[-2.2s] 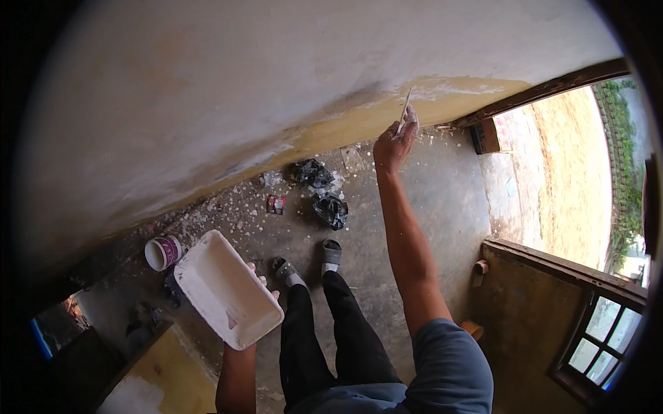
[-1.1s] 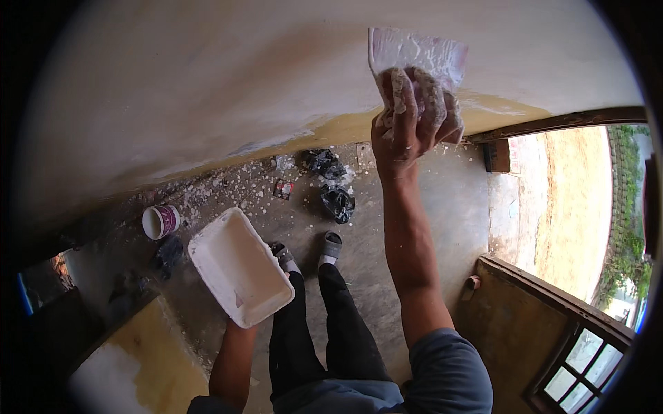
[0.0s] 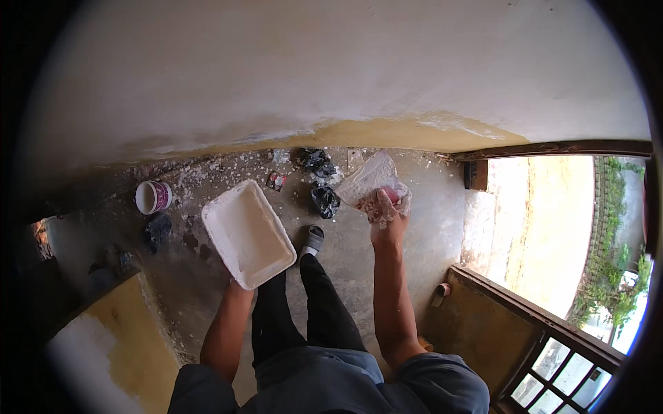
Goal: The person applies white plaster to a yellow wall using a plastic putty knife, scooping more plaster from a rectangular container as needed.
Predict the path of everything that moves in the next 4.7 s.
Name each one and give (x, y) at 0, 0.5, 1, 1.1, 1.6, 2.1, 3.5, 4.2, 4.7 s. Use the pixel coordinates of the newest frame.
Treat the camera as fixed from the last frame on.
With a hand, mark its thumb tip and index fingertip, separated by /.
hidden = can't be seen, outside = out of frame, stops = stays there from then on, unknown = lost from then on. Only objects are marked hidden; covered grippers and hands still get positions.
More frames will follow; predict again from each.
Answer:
white rectangular plaster container: (249, 234) (257, 227) (204, 237) (193, 243) (196, 240) (198, 236) (202, 222) (193, 232) (198, 225)
plaster-covered red plastic putty knife: (371, 184) (266, 223) (190, 225) (177, 233) (173, 230) (190, 222) (149, 224) (155, 236) (185, 210)
left hand: (229, 233)/(251, 214) (214, 207)/(256, 190) (168, 208)/(202, 188) (152, 215)/(189, 187) (155, 210)/(196, 189) (157, 208)/(198, 186) (163, 196)/(200, 174) (151, 205)/(189, 182) (151, 204)/(189, 183)
right hand: (382, 191)/(388, 185) (276, 245)/(290, 183) (200, 254)/(186, 181) (183, 257)/(168, 187) (172, 252)/(171, 188) (186, 244)/(189, 183) (168, 252)/(135, 203) (153, 260)/(142, 189) (189, 231)/(172, 168)

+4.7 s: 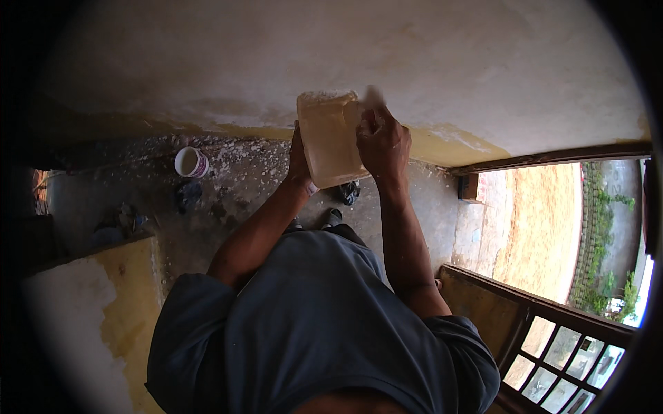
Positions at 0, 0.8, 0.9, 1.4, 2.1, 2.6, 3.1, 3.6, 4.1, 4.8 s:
white rectangular plaster container: (333, 139) (327, 136) (323, 135) (326, 135) (328, 139) (330, 142) (341, 148) (358, 147) (323, 176) (324, 190)
plaster-covered red plastic putty knife: (370, 112) (356, 111) (358, 109) (340, 118) (350, 118) (352, 123) (361, 130) (428, 149) (389, 145) (384, 151)
left hand: (301, 120)/(335, 115) (298, 116)/(328, 109) (293, 118)/(326, 111) (298, 118)/(331, 110) (308, 120)/(337, 114) (306, 124)/(337, 117) (324, 129)/(351, 123) (337, 137)/(353, 132) (322, 170)/(335, 164) (313, 184)/(327, 179)
right hand: (368, 120)/(371, 95) (346, 120)/(352, 92) (353, 119)/(358, 92) (339, 131)/(340, 104) (338, 131)/(343, 112) (343, 133)/(351, 109) (359, 141)/(364, 119) (437, 151)/(439, 145) (389, 149)/(390, 147) (385, 147)/(386, 147)

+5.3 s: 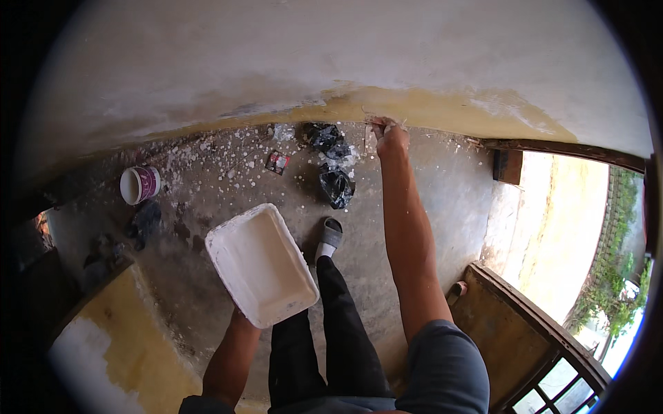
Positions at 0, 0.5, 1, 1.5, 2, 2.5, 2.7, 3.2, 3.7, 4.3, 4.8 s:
white rectangular plaster container: (261, 265) (263, 262) (267, 261) (257, 269) (258, 270) (250, 272) (253, 270) (255, 267) (260, 262) (253, 233) (267, 198)
plaster-covered red plastic putty knife: (384, 122) (390, 126) (343, 141) (341, 140) (297, 118) (301, 122) (309, 135) (331, 118) (389, 135) (310, 107) (250, 191)
left hand: (235, 263)/(260, 242) (238, 265)/(263, 243) (240, 267)/(264, 245) (240, 274)/(262, 252) (240, 275)/(261, 255) (236, 272)/(257, 251) (236, 266)/(257, 245) (237, 263)/(259, 242) (243, 260)/(266, 239) (225, 234)/(245, 210) (234, 189)/(255, 174)
right hand: (369, 115)/(368, 115) (382, 132)/(387, 127) (341, 137)/(347, 132) (346, 149)/(351, 142) (312, 135)/(319, 121) (308, 130)/(309, 124) (312, 136)/(314, 131) (335, 115)/(333, 110) (388, 136)/(387, 133) (323, 127)/(335, 113) (264, 196)/(266, 190)

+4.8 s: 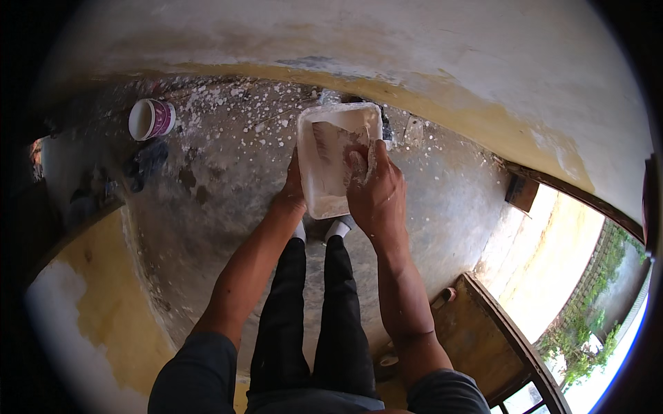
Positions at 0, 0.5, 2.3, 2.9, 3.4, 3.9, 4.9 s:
white rectangular plaster container: (337, 159) (342, 161) (291, 172) (283, 180) (287, 184) (274, 185) (267, 191)
plaster-covered red plastic putty knife: (344, 148) (354, 155) (412, 85) (433, 108) (413, 110) (428, 90) (395, 105)
left hand: (303, 138)/(329, 130) (298, 148)/(334, 139) (239, 179)/(272, 151) (234, 188)/(263, 161) (289, 201)/(261, 180) (222, 195)/(252, 167) (218, 201)/(256, 170)
right hand: (361, 159)/(363, 153) (373, 154)/(374, 149) (416, 86)/(417, 83) (430, 109)/(436, 108) (416, 121)/(424, 114) (436, 92)/(429, 88) (389, 107)/(392, 104)

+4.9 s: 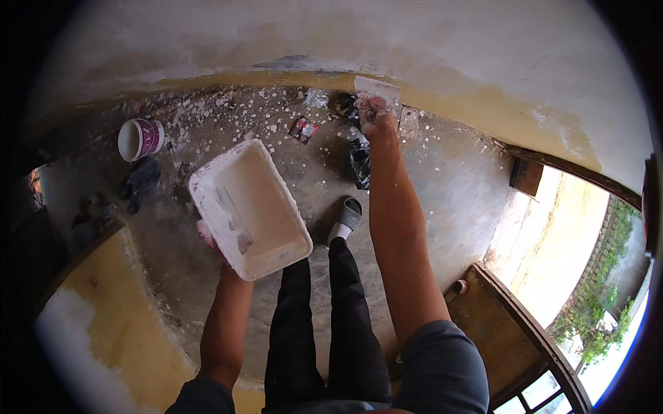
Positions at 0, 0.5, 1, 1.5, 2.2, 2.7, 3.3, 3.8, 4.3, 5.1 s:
white rectangular plaster container: (250, 209) (246, 216) (266, 222) (289, 216) (251, 196) (230, 178) (337, 184) (360, 196) (350, 194) (217, 198)
plaster-covered red plastic putty knife: (377, 98) (451, 43) (418, 121) (428, 88) (394, 96) (506, 61) (358, 200) (381, 206) (383, 197) (412, 85)
left hand: (201, 226)/(236, 188) (188, 239)/(223, 190) (210, 242)/(256, 194) (239, 237)/(284, 186) (188, 206)/(247, 165) (166, 178)/(215, 146) (278, 171)/(323, 153) (287, 191)/(344, 163) (286, 188)/(337, 168) (145, 232)/(229, 147)
right hand: (372, 102)/(375, 98) (465, 44)/(453, 35) (415, 124)/(417, 122) (429, 95)/(430, 91) (396, 98)/(397, 95) (528, 82)/(516, 70) (378, 224)/(387, 217) (392, 225)/(397, 210) (404, 202)/(393, 192) (411, 89)/(416, 87)

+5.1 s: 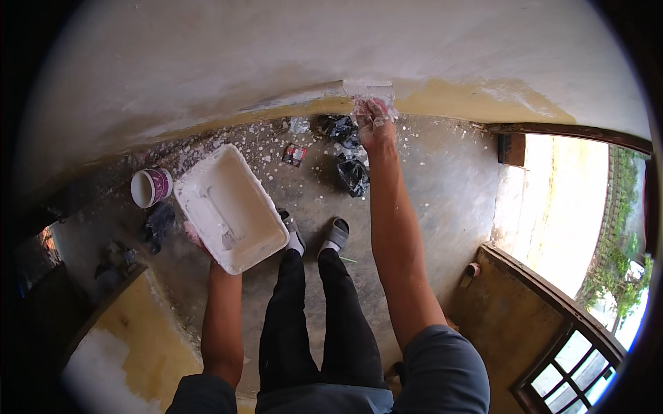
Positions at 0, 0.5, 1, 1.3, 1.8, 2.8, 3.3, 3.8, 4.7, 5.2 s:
white rectangular plaster container: (231, 209) (219, 228) (224, 234) (220, 240) (197, 237) (240, 239) (224, 238) (239, 237) (193, 244) (188, 244)
plaster-covered red plastic putty knife: (370, 97) (473, 17) (355, 118) (349, 93) outside (376, 99) (465, 71) (399, 72) (316, 92) (353, 106)
left hand: (182, 238)/(235, 174) (169, 246)/(227, 186) (181, 251)/(212, 212) (178, 258)/(204, 222) (150, 259)/(178, 212) (196, 257)/(243, 211) (175, 256)/(227, 202) (189, 254)/(246, 202) (152, 257)/(198, 215) (151, 255)/(194, 217)
right hand: (370, 101)/(374, 98) (498, 21)/(487, 17) (353, 120)/(357, 115) (347, 96)/(350, 94) outside (375, 101)/(377, 97) (480, 95)/(471, 86) (392, 73)/(399, 66) (306, 109)/(314, 99) (352, 105)/(353, 102)

